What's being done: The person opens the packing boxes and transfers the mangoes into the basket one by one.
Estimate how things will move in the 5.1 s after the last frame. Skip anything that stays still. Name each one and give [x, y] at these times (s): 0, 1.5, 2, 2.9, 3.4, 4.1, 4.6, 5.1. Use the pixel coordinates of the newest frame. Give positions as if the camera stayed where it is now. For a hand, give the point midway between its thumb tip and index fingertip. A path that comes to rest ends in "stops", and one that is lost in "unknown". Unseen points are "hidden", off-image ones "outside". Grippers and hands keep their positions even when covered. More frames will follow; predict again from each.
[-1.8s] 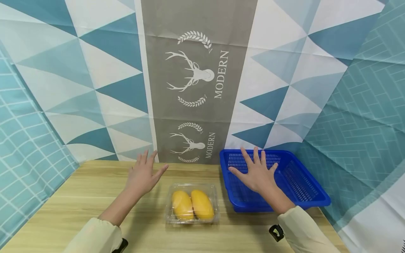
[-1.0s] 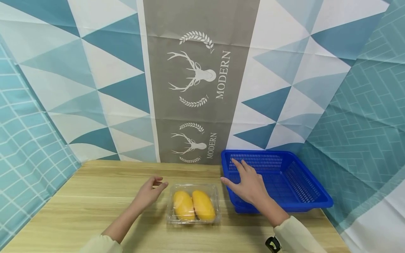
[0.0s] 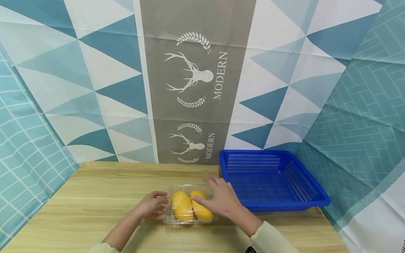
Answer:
left hand: [163, 198] [164, 203] [163, 202] [162, 202] [161, 203] [160, 202] [159, 200] [157, 188]
right hand: [194, 190] [167, 217] [171, 222] [176, 216] [202, 215] [200, 215] [204, 211] [207, 194]

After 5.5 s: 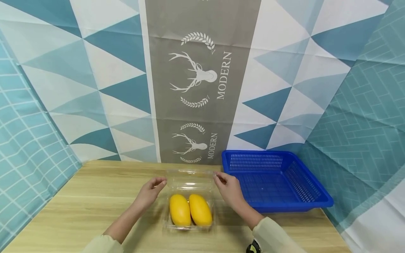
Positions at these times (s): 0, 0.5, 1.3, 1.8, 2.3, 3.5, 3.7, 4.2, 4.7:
left hand: [161, 183] [160, 179] [163, 180] [164, 182] [164, 184] [162, 195] [161, 198] stops
right hand: [210, 175] [209, 171] [209, 177] [207, 184] [207, 182] [199, 194] [196, 197] [190, 203] [189, 206]

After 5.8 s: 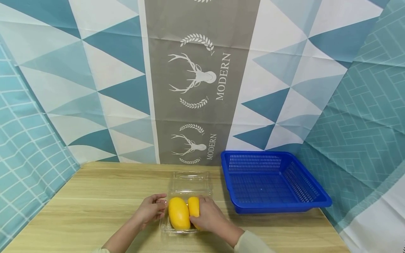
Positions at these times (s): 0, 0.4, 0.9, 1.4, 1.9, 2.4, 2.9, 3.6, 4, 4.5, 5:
yellow mango: [199, 213] [198, 213] [198, 213] [198, 212] [198, 206] [199, 204] [200, 197] [207, 187] [213, 183] [220, 177] [228, 173]
right hand: [192, 209] [191, 210] [192, 212] [192, 212] [193, 206] [195, 204] [195, 197] [202, 188] [207, 182] [216, 175] [224, 171]

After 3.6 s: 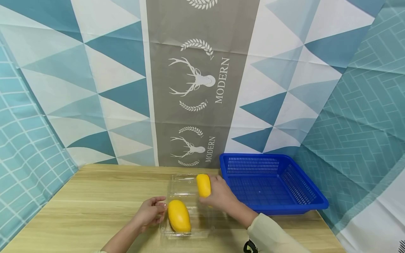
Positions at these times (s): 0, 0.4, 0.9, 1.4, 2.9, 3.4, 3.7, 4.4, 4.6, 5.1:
yellow mango: [206, 189] [212, 184] [219, 179] [227, 175] [246, 177] [249, 177] stops
right hand: [201, 189] [206, 184] [215, 177] [223, 173] [243, 174] [245, 173] stops

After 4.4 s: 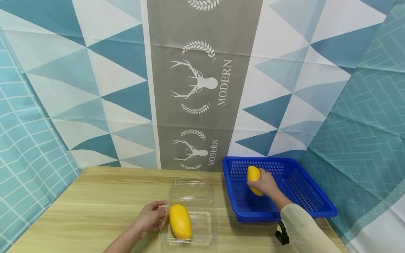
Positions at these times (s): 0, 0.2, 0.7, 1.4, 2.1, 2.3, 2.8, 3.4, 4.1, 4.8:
yellow mango: [255, 181] [255, 181] [255, 181] [255, 182] [257, 185] [257, 185] [256, 186] [257, 189] stops
right hand: [252, 179] [252, 178] [252, 179] [253, 180] [254, 183] [254, 183] [253, 184] [253, 187] [252, 187] [254, 179]

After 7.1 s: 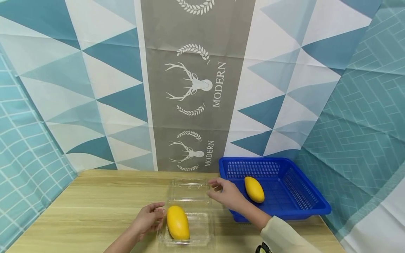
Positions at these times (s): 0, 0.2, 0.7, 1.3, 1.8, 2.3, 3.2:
right hand: [204, 190] [198, 194] [188, 202] [180, 213] [174, 216] [171, 216] [167, 220]

